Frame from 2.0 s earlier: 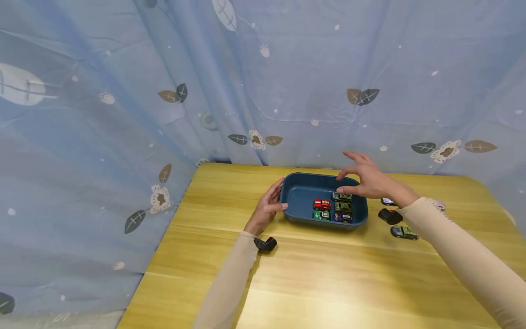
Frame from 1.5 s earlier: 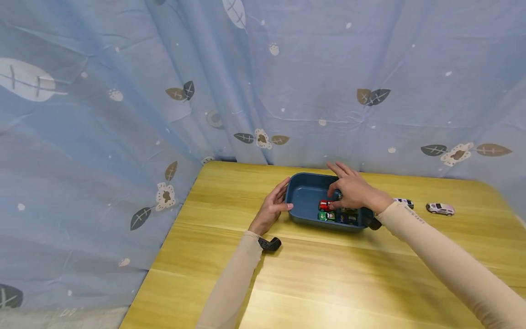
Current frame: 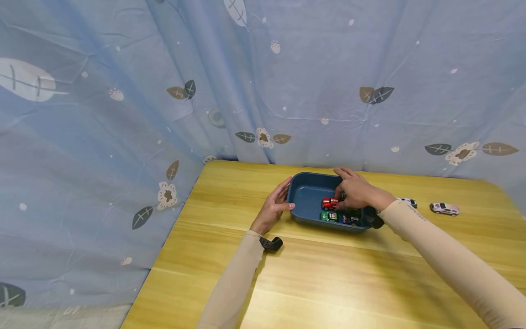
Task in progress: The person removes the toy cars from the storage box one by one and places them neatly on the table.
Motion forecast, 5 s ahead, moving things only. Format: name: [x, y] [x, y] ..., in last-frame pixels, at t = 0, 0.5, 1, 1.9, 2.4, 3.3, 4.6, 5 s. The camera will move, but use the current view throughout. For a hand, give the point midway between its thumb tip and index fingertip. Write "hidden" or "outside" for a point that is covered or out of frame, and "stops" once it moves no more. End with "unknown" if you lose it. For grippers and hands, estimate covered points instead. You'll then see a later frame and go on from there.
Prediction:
red toy car with white stripes: [330, 204] [341, 191] [397, 184] [453, 217] [451, 221] [450, 222] [453, 224] [453, 224]
right hand: [335, 206] [347, 195] [404, 190] [461, 220] [459, 225] [456, 224] [362, 197] [344, 205]

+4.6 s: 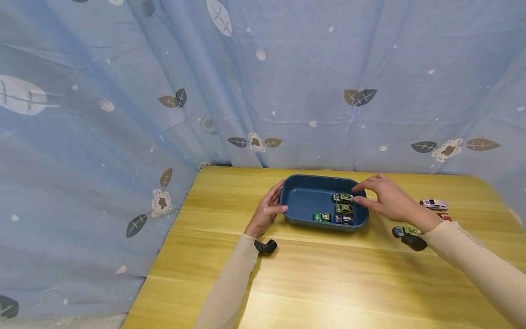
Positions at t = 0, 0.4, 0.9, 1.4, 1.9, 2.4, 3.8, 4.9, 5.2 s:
bright green toy car: [322, 218] [322, 218] [322, 218] [321, 218] [320, 218] [320, 217] [411, 205] [447, 237] [447, 237]
right hand: [352, 196] [335, 205] [329, 214] [326, 217] [323, 220] [322, 218] [414, 208] [451, 238] [451, 239]

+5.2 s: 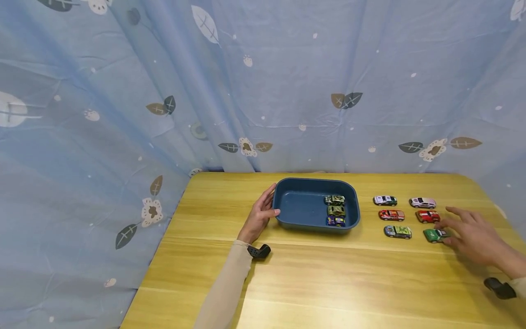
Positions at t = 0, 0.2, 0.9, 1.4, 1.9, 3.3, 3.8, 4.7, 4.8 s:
dark green camouflage toy car: [334, 199] [334, 199] [334, 199] [334, 199] [334, 199] [332, 198] [331, 194] [387, 178] [395, 179]
right hand: [440, 236] [440, 235] [437, 230] [405, 204] [355, 189] [334, 201] [333, 195] [390, 177] [397, 178]

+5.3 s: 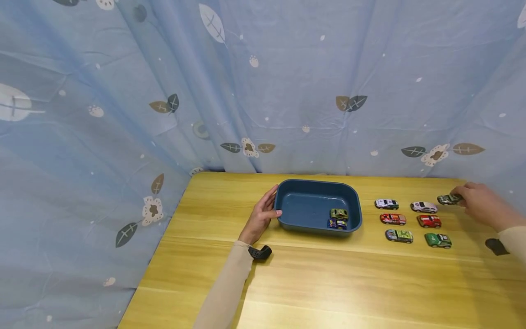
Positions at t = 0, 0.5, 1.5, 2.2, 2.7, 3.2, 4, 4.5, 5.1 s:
dark green camouflage toy car: [449, 199] [453, 210] stops
olive green toy car: [339, 214] [339, 214] [339, 214] [339, 214] [339, 214] [339, 214] [337, 213] [338, 202] [362, 194]
right hand: [458, 200] [463, 212] [460, 204] [420, 179] [352, 203] [338, 211] [337, 214] [338, 202] [363, 193]

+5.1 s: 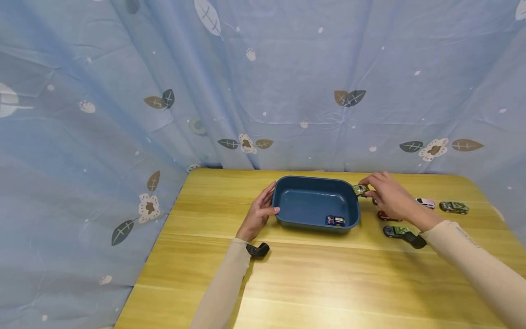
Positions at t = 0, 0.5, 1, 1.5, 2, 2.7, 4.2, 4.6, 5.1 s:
olive green toy car: [361, 190] [414, 190] [453, 206] [457, 219] [458, 221] stops
right hand: [361, 190] [416, 189] [461, 206] [464, 220] [465, 222] [464, 223] [337, 211] [331, 218] [333, 222]

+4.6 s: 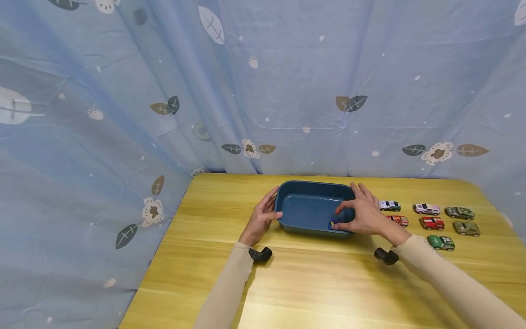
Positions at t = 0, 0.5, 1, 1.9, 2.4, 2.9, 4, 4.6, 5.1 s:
dark blue toy car: [336, 226] [336, 225] [338, 224] [363, 202] [401, 205] [454, 216] [479, 250] stops
right hand: [335, 223] [336, 227] [339, 228] [360, 204] [398, 207] [452, 219] [481, 253] stops

